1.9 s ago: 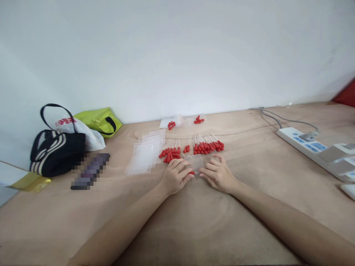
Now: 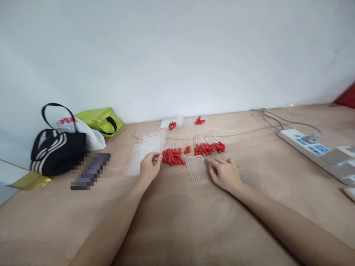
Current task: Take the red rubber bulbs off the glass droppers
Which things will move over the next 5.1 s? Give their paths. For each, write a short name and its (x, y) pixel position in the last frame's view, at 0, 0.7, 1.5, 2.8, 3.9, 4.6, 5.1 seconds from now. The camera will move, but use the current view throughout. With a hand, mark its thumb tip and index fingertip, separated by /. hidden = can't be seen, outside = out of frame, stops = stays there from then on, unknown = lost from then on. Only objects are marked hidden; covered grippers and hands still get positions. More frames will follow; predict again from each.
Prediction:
red rubber bulb: (165, 153) (161, 150) (190, 171) (166, 152) (162, 151) hidden hidden
clear glass dropper tube: (169, 143) (167, 143) (200, 171) (208, 164) (206, 166) (208, 167) hidden
red rubber bulb: (168, 151) (168, 151) (168, 151) (168, 151) (168, 151) (161, 142) (190, 168)
clear glass dropper tube: (171, 143) (171, 143) (171, 143) (171, 143) (171, 143) (164, 134) (200, 167)
left hand: (161, 156)/(161, 156) (160, 151)/(157, 156) (189, 173)/(188, 173) (166, 157)/(168, 151) (163, 151)/(161, 152) (162, 143)/(161, 145) (191, 170)/(190, 171)
right hand: (212, 167)/(206, 161) (211, 164)/(207, 161) (203, 171)/(201, 168) (210, 163)/(206, 160) (207, 163)/(206, 161) (210, 162)/(208, 165) (209, 168)/(206, 161)

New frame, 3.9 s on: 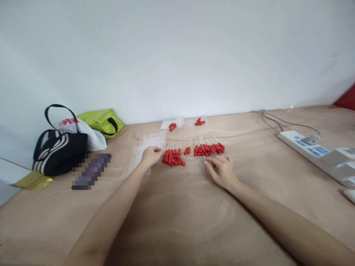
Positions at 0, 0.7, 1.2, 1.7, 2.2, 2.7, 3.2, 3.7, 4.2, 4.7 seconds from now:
red rubber bulb: (167, 152) (161, 143) (190, 169) (194, 174) (192, 177) (179, 167) (161, 152) (161, 154) hidden hidden
clear glass dropper tube: (170, 143) (165, 134) (200, 168) (202, 174) (200, 177) (208, 168) stops
left hand: (163, 151)/(162, 153) (162, 144)/(162, 146) (190, 171)/(190, 171) (195, 176)/(196, 173) (193, 177)/(192, 179) (179, 169)/(182, 170) (161, 154)/(160, 151) (162, 151)/(161, 152) (172, 150)/(168, 152) (168, 146)/(167, 149)
right hand: (207, 164)/(206, 162) (210, 163)/(208, 166) (208, 169)/(205, 162) (205, 174)/(203, 173) (205, 176)/(203, 177) (211, 170)/(209, 170) (211, 163)/(205, 158) (202, 169)/(203, 161) (211, 162)/(209, 162) (210, 163)/(206, 162)

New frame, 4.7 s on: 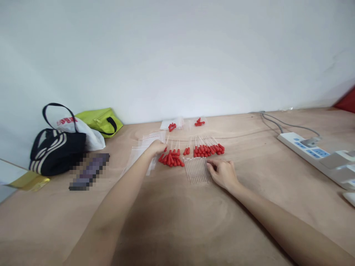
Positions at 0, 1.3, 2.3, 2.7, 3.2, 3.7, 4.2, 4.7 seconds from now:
red rubber bulb: (165, 150) (192, 177) (160, 155) (161, 155) hidden hidden hidden hidden
clear glass dropper tube: (168, 139) (200, 177) (210, 168) (210, 170) (210, 171) (210, 171) hidden hidden
red rubber bulb: hidden (170, 152) (170, 152) (170, 152) (170, 151) (170, 142) (191, 176) (193, 177)
clear glass dropper tube: hidden (172, 144) (172, 144) (172, 144) (172, 144) (174, 134) (199, 176) (201, 178)
left hand: (167, 146)/(166, 150) (193, 178)/(191, 180) (163, 153)/(160, 155) (161, 151)/(159, 153) (171, 149)/(168, 150) (171, 141)/(172, 143) (194, 176)/(192, 175) (196, 180)/(192, 177)
right hand: (209, 164)/(205, 163) (206, 177)/(204, 178) (212, 164)/(208, 161) (213, 167)/(209, 162) (209, 167)/(209, 165) (215, 161)/(211, 161) (202, 177)/(199, 171) (204, 179)/(203, 179)

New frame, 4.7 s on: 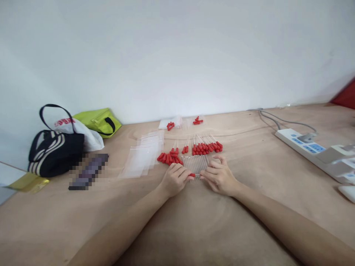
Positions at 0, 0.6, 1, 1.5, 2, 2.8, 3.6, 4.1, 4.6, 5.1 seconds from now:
red rubber bulb: (192, 175) (191, 177) (166, 160) (162, 151) hidden hidden hidden hidden hidden hidden
clear glass dropper tube: (200, 175) (199, 176) (210, 163) (212, 166) (210, 168) (210, 168) hidden hidden hidden hidden
red rubber bulb: (172, 151) (172, 151) (172, 151) (172, 151) (172, 151) (172, 144) (190, 169) (193, 176) (183, 171) (158, 145)
clear glass dropper tube: (174, 143) (174, 143) (174, 143) (174, 143) (174, 143) (175, 134) (199, 170) (200, 175) (206, 169) (215, 163)
left hand: (194, 178)/(191, 175) (192, 176)/(188, 181) (169, 158)/(170, 168) (162, 153)/(161, 151) (167, 145)/(164, 148) (173, 141)/(172, 145) (193, 171)/(192, 167) (194, 177)/(190, 177) (181, 171)/(182, 174) (159, 149)/(159, 145)
right hand: (203, 176)/(201, 176) (204, 177)/(202, 176) (213, 165)/(210, 165) (216, 162)/(211, 160) (211, 163)/(210, 161) (211, 160)/(212, 161) (202, 171)/(199, 168) (205, 174)/(203, 174) (211, 168)/(208, 168) (218, 159)/(215, 159)

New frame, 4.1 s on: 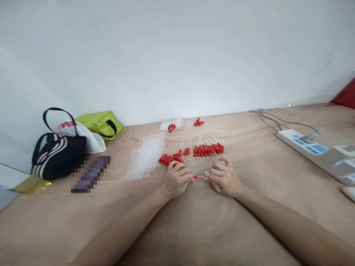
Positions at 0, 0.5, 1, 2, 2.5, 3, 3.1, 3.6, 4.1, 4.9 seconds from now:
red rubber bulb: (195, 177) (185, 173) (160, 147) hidden hidden hidden hidden hidden hidden hidden
clear glass dropper tube: (202, 177) (208, 170) (216, 164) (216, 169) (216, 169) hidden hidden hidden hidden hidden
red rubber bulb: (180, 152) (180, 152) (180, 152) (180, 151) (174, 142) (188, 172) (188, 173) (190, 178) (189, 176) (173, 156)
clear glass dropper tube: (182, 144) (182, 144) (182, 144) (181, 143) (180, 135) (197, 172) (197, 173) (199, 178) (199, 176) (218, 164)
glass dropper with red bulb: hidden (176, 154) (176, 154) (177, 153) (178, 152) (168, 146) stops
left hand: (195, 178)/(192, 178) (183, 173)/(184, 175) (161, 151)/(160, 147) (182, 149)/(177, 151) (178, 141)/(179, 141) (191, 173)/(190, 173) (192, 174)/(191, 172) (193, 180)/(191, 180) (189, 176)/(188, 182) (176, 157)/(174, 157)
right hand: (207, 176)/(205, 176) (213, 169)/(210, 169) (219, 161)/(216, 160) (221, 158)/(217, 158) (222, 153)/(218, 154) (202, 177)/(199, 171) (202, 176)/(200, 173) (205, 177)/(204, 177) (208, 176)/(206, 175) (220, 159)/(220, 162)

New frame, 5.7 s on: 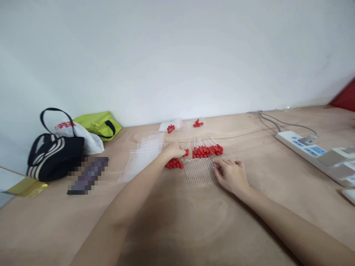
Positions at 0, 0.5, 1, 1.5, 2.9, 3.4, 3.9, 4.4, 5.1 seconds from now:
red rubber bulb: (184, 153) (176, 150) (188, 176) (191, 179) (159, 152) (164, 153) hidden hidden hidden
clear glass dropper tube: (186, 145) (182, 142) (200, 176) (199, 179) (221, 160) (217, 168) (215, 169) hidden hidden
glass dropper with red bulb: (187, 150) (184, 149) (185, 150) (185, 150) (185, 150) (185, 150) (186, 151) (193, 169) (199, 175)
left hand: (184, 153)/(181, 155) (176, 154)/(173, 156) (183, 177)/(184, 177) (193, 182)/(194, 175) (160, 154)/(158, 153) (168, 150)/(167, 151) (186, 151)/(182, 153) (188, 170)/(187, 169) (196, 176)/(198, 169)
right hand: (216, 167)/(214, 164) (218, 161)/(217, 152) (205, 178)/(202, 173) (203, 179)/(201, 177) (226, 162)/(228, 170) (219, 166)/(217, 165) (216, 164)/(215, 164) (216, 163)/(214, 154) (206, 174)/(202, 172)

